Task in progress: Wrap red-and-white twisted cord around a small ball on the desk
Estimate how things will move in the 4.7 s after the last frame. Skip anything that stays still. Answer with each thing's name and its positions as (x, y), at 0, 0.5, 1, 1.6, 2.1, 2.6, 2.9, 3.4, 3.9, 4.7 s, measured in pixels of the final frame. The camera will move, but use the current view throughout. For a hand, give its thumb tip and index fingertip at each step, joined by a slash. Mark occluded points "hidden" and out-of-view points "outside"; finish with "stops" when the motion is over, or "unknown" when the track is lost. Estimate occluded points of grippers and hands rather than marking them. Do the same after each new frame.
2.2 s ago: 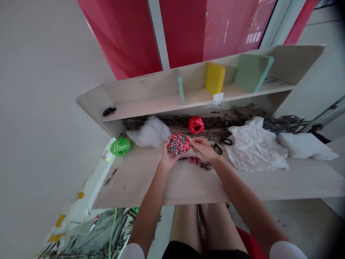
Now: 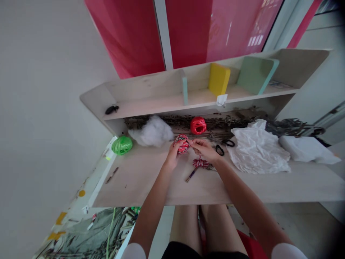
small bundle of red-and-white cord: (201, 163) (201, 163) (201, 163) (201, 163) (201, 163) (196, 156) (196, 156) (195, 154) stops
left hand: (184, 140)/(185, 140) (179, 139)/(183, 139) (180, 140)/(182, 138) (178, 138)/(180, 139) (180, 140)/(185, 139) (174, 138)/(182, 136) (176, 137)/(181, 135) (175, 137)/(176, 133) (175, 137)/(179, 135) (182, 138)/(186, 141)
right hand: (190, 143)/(194, 148) (187, 143)/(190, 148) (191, 141)/(194, 146) (187, 143)/(191, 149) (188, 142)/(192, 148) (190, 141)/(194, 145) (190, 141)/(194, 145) (194, 138)/(199, 143) stops

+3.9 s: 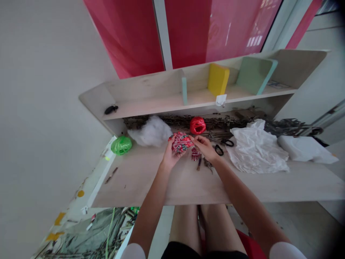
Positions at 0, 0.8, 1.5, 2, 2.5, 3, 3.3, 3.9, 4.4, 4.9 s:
small bundle of red-and-white cord: (196, 154) (195, 153) (194, 154) (196, 159) (201, 160) (200, 160) (201, 157) (201, 158) (199, 157) (199, 157)
left hand: (175, 137)/(179, 135) (181, 138)/(186, 140) (181, 138)/(183, 136) (173, 138)/(177, 134) (166, 137)/(171, 134) (166, 137)/(172, 133) (168, 137)/(174, 134) (169, 138)/(174, 134) (168, 138)/(174, 134) (171, 138)/(180, 136)
right hand: (192, 138)/(196, 144) (192, 139)/(197, 144) (192, 139)/(197, 145) (195, 138)/(195, 140) (203, 129)/(194, 141) (193, 141)/(195, 144) (194, 139)/(198, 143) (196, 138)/(199, 143) (192, 140)/(195, 145) (192, 141)/(194, 145)

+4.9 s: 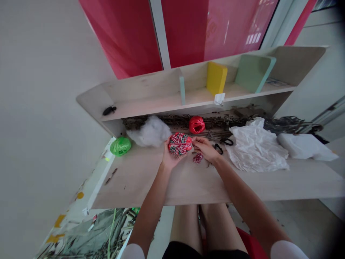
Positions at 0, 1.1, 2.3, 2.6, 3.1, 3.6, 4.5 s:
cord-wrapped ball: (180, 144) (181, 145) (169, 142) (164, 142) (152, 141) (153, 141) (145, 142)
small bundle of red-and-white cord: (198, 157) (201, 156) (201, 159) (198, 153) (193, 146) (192, 147) (210, 132)
left hand: (170, 138)/(179, 135) (177, 139)/(180, 136) (161, 138)/(165, 132) (155, 138)/(162, 132) (143, 140)/(153, 132) (144, 140)/(153, 132) (137, 142)/(145, 132)
right hand: (191, 141)/(193, 144) (190, 140)/(195, 145) (187, 153)/(191, 154) (192, 145)/(190, 145) (195, 146)/(192, 146) (188, 149)/(188, 145) (212, 132)/(209, 136)

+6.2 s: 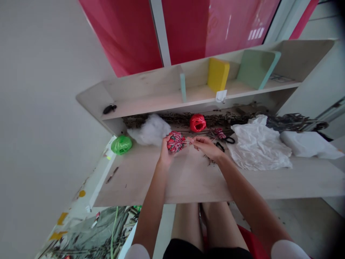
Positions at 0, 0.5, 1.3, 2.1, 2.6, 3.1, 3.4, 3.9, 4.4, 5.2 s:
cord-wrapped ball: (176, 142) (176, 143) (186, 144) (181, 140) (179, 141) (181, 142) (178, 140) (176, 140) (181, 137) (181, 141)
small bundle of red-and-white cord: (219, 134) (219, 134) (219, 134) (219, 134) (219, 134) (219, 134) (211, 139) (209, 142) hidden hidden

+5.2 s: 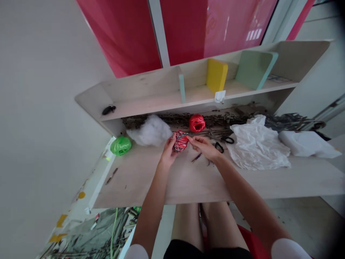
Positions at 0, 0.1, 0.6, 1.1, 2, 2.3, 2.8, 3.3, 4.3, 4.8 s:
cord-wrapped ball: (181, 141) (180, 141) (180, 141) (181, 142) (184, 144) (184, 145) (182, 143) (182, 143) (173, 141) (172, 140)
small bundle of red-and-white cord: hidden hidden hidden hidden hidden (196, 149) (196, 149) (193, 147) (188, 142) (193, 139)
left hand: (176, 136)/(177, 134) (176, 136)/(177, 135) (174, 135)/(175, 134) (175, 135)/(182, 136) (182, 137)/(185, 138) (184, 140)/(185, 137) (181, 137)/(183, 136) (176, 137)/(180, 135) (166, 135)/(175, 133) (166, 136)/(173, 134)
right hand: (190, 139)/(193, 146) (190, 140)/(193, 146) (189, 140)/(192, 146) (189, 140)/(192, 147) (188, 141)/(192, 146) (190, 139)/(194, 144) (189, 139)/(194, 145) (187, 141)/(194, 146) (188, 139)/(188, 141) (196, 133)/(197, 135)

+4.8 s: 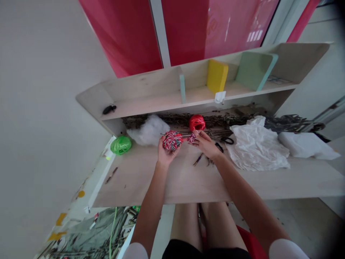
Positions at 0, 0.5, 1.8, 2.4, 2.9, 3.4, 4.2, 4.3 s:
cord-wrapped ball: (172, 140) hidden (171, 141) (162, 140) (161, 139) (164, 140) (170, 142) (172, 142)
small bundle of red-and-white cord: (192, 139) (197, 140) (189, 146) (181, 136) (179, 134) (177, 144) (185, 149) (187, 149)
right hand: (196, 133)/(197, 135) (197, 132)/(197, 135) (187, 141)/(189, 151) (215, 123)/(215, 129) (236, 121)/(237, 129) unknown

